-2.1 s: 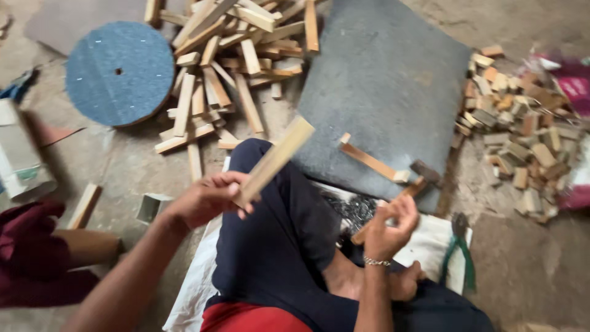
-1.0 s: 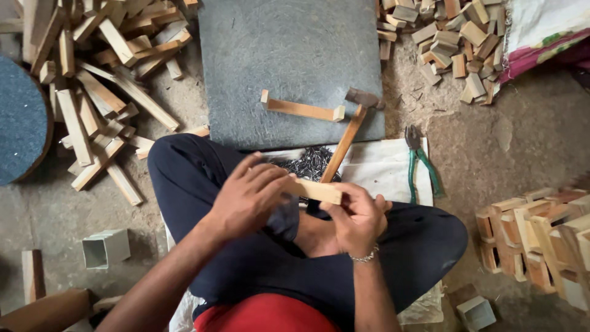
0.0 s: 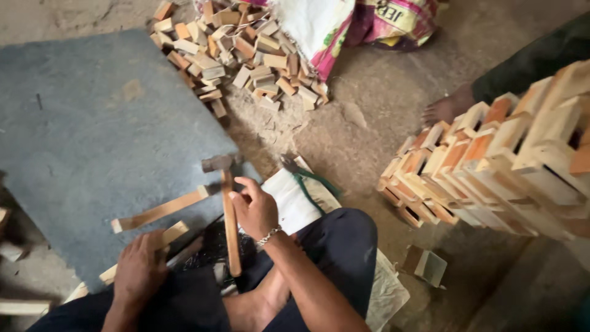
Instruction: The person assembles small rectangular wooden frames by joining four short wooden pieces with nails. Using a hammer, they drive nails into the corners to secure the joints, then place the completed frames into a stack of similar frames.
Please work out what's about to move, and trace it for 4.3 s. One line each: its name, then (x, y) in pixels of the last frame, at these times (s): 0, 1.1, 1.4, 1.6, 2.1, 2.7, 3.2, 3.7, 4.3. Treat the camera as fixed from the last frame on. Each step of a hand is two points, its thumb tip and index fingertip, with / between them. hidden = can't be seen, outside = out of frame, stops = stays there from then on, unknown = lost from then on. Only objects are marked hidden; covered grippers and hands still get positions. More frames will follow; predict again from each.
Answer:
hammer with wooden handle: (229, 203) (229, 203) (229, 203) (229, 203) (229, 203) (229, 203) (229, 203) (237, 194) (350, 198)
yellowish wooden slat: (145, 252) (149, 257) (129, 260) (131, 234) (142, 231) (147, 228) (151, 224) (131, 228) (136, 226)
orange wooden slat with two end blocks: (161, 210) (161, 210) (157, 219) (153, 226) hidden hidden hidden hidden hidden
left hand: (165, 248)/(160, 230) (175, 249)/(166, 238) (160, 247)/(150, 227) (166, 228)/(157, 212) (187, 220)/(171, 201) (187, 218)/(178, 203) (189, 216)/(179, 201) (176, 210)/(163, 196) (180, 215)/(130, 175)
right hand: (232, 192)/(238, 179) (219, 196)/(219, 179) (201, 203)/(194, 180) (193, 210)/(185, 190) (195, 215)/(182, 197) (193, 214)/(184, 198) (196, 210)/(191, 190) (228, 210)/(231, 204) (274, 228)/(279, 218)

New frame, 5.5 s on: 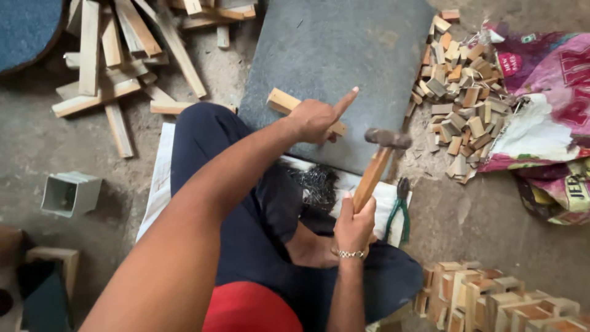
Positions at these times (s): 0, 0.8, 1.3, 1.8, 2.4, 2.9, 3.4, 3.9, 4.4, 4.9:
hammer with wooden handle: (372, 175) (365, 176) (365, 176) (365, 176) (366, 176) (342, 183) (352, 185) (425, 261) (383, 190) (349, 187)
yellowish wooden slat: (308, 113) (286, 123) hidden hidden hidden hidden hidden hidden hidden hidden
orange wooden slat with two end blocks: hidden (290, 114) (307, 125) (318, 129) (310, 124) (314, 124) (309, 126) (305, 127) (309, 126) (303, 118)
left hand: (330, 137)/(352, 83) (282, 99)/(272, 93) (317, 149)/(324, 119) (332, 150)/(342, 133) (338, 149)/(341, 132) (337, 149)/(341, 136) (334, 149)/(338, 133) (327, 146)/(343, 118) (332, 138)/(339, 115) (337, 147)/(338, 133)
right hand: (345, 191)/(353, 195) (318, 165)/(346, 146) (325, 146)/(337, 133) (342, 153)/(366, 135) (357, 176)/(357, 169) (328, 190)/(332, 180) (337, 198)/(345, 186) (386, 224)/(395, 217) (354, 200)/(370, 195) (346, 180)/(346, 184)

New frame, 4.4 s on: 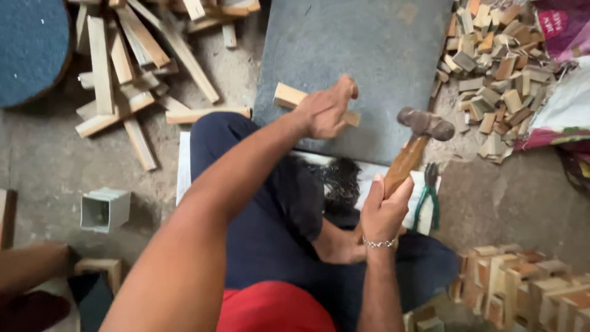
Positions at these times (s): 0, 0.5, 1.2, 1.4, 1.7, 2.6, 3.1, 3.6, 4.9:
hammer with wooden handle: (403, 166) (367, 168) (369, 176) stops
yellowish wooden slat: hidden hidden (331, 162) (401, 194) outside hidden hidden hidden hidden
orange wooden slat with two end blocks: (317, 106) (310, 98) (364, 149) (447, 189) outside hidden hidden hidden hidden
pale whitish wooden slat: hidden hidden hidden hidden hidden hidden (176, 12) (191, 63) (395, 233)
left hand: (343, 116)/(348, 90) (348, 125)/(348, 110) (308, 112)/(318, 120) (318, 128)/(324, 128) (327, 138)/(325, 132) (340, 147)/(329, 149) (208, 32)/(173, 9) (192, 79)/(198, 81) (358, 263)/(372, 237)
right hand: (371, 180)/(389, 172) (361, 159)/(362, 164) (346, 205)/(361, 203) (408, 233)/(417, 239) outside (535, 282)/(579, 301) (398, 244)/(410, 242) (399, 243)/(410, 241) (385, 239)/(384, 225)

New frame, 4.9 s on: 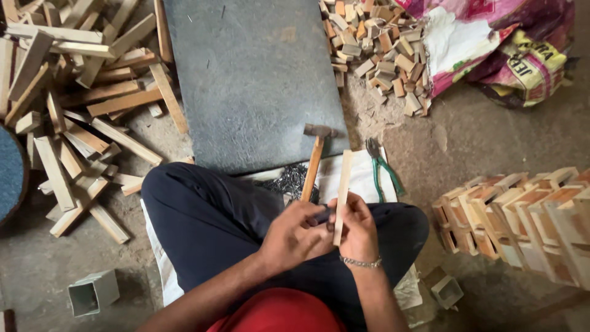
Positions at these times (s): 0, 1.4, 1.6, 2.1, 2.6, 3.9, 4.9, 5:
hammer with wooden handle: (313, 164) (313, 164) (313, 164) (313, 164) (313, 164) (313, 164) (328, 167) (326, 158)
pale whitish wooden slat: (342, 197) (304, 191) (296, 168) (264, 112) (262, 116) (261, 113) (248, 119) (246, 120)
small grayish wooden block: hidden hidden hidden hidden (320, 136) (290, 129) (283, 126) (283, 127)
left hand: (322, 235)/(322, 207) (313, 210)/(321, 192) (309, 180)/(318, 166) (281, 121)/(282, 97) (290, 116)/(283, 102) (288, 128)/(288, 115) (284, 130)/(279, 119) (282, 130)/(275, 121)
right hand: (343, 208)/(339, 197) (338, 202)/(334, 188) (331, 185)/(336, 167) (392, 83)/(395, 69) (315, 134)/(325, 130) (291, 132)/(291, 115) (320, 182)/(322, 178) (321, 177)/(322, 170)

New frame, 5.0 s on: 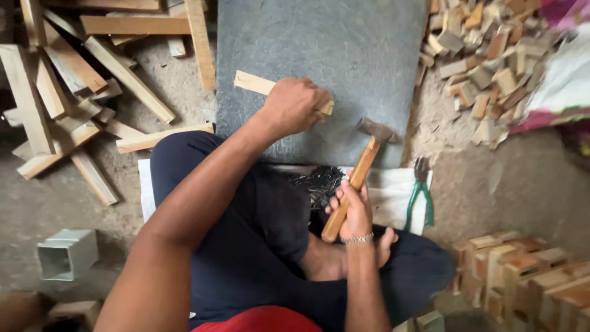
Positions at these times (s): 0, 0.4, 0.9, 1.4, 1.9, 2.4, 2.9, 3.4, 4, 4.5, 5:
hammer with wooden handle: (360, 173) (405, 181) (365, 165) (357, 164) (363, 175) stops
pale whitish wooden slat: (284, 93) (285, 96) (283, 102) (279, 100) (319, 131) (340, 139) (328, 114) (321, 102) (310, 107) stops
small grayish wooden block: (325, 116) (323, 118) (321, 122) (317, 119) (317, 78) hidden hidden hidden hidden hidden hidden
small cream wooden block: hidden hidden hidden hidden hidden hidden (510, 104) (466, 136) (347, 135) (342, 135) (340, 130)
left hand: (322, 120)/(318, 106) (316, 120)/(327, 79) (321, 125)/(324, 59) (318, 123)/(322, 57) (314, 90)/(308, 75) (327, 148)/(335, 104) (334, 130)/(341, 108) (332, 118)/(339, 94) (317, 123)/(326, 114) (333, 136)/(342, 116) (339, 137)/(345, 118)
right hand: (343, 186)/(346, 177) (383, 216)/(392, 206) (348, 188)/(373, 172) (339, 188)/(345, 185) (330, 188)/(367, 170) (365, 155)/(361, 146) (493, 115)/(510, 104) (459, 144)/(484, 132) (339, 138)/(350, 121) (339, 139)/(346, 118) (338, 134)/(347, 116)

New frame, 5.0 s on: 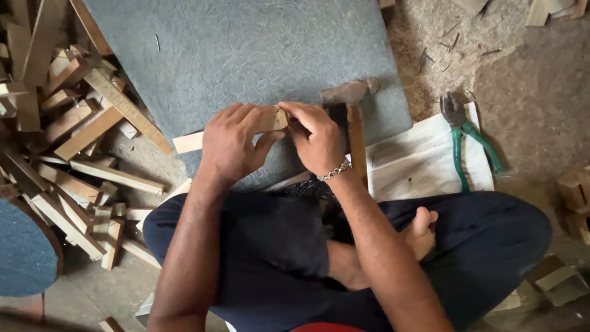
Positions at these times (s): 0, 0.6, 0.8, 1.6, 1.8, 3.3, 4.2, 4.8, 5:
hammer with wooden handle: (356, 138) (356, 138) (356, 138) (356, 138) (356, 138) (358, 145) (354, 141) (353, 146) (333, 171)
pale whitish wooden slat: (230, 132) (232, 133) (232, 134) (232, 133) (233, 131) (221, 127) (239, 171) stops
small grayish wooden block: hidden hidden hidden hidden hidden (184, 149) (196, 184) stops
small cream wooden block: (288, 121) (285, 122) (286, 122) (286, 121) (289, 119) (284, 104) (317, 100) (317, 100) hidden
tan wooden slat: (129, 112) (129, 112) (129, 112) (129, 112) (129, 112) (129, 112) (129, 112) (120, 139) (240, 198)
left hand: (282, 135)/(272, 113) (284, 132)/(274, 112) (283, 132)/(273, 111) (284, 133)/(274, 111) (285, 132)/(275, 109) (267, 130)/(212, 71) (202, 125)/(194, 113) (152, 160)/(141, 155) (231, 211)/(221, 200)
right hand: (291, 124)/(282, 103) (289, 124)/(281, 103) (290, 124)/(281, 104) (291, 123)/(284, 103) (293, 127)/(289, 103) (330, 188)/(341, 173) (334, 152)/(342, 155) (336, 159)/(351, 149) (326, 184)/(349, 156)

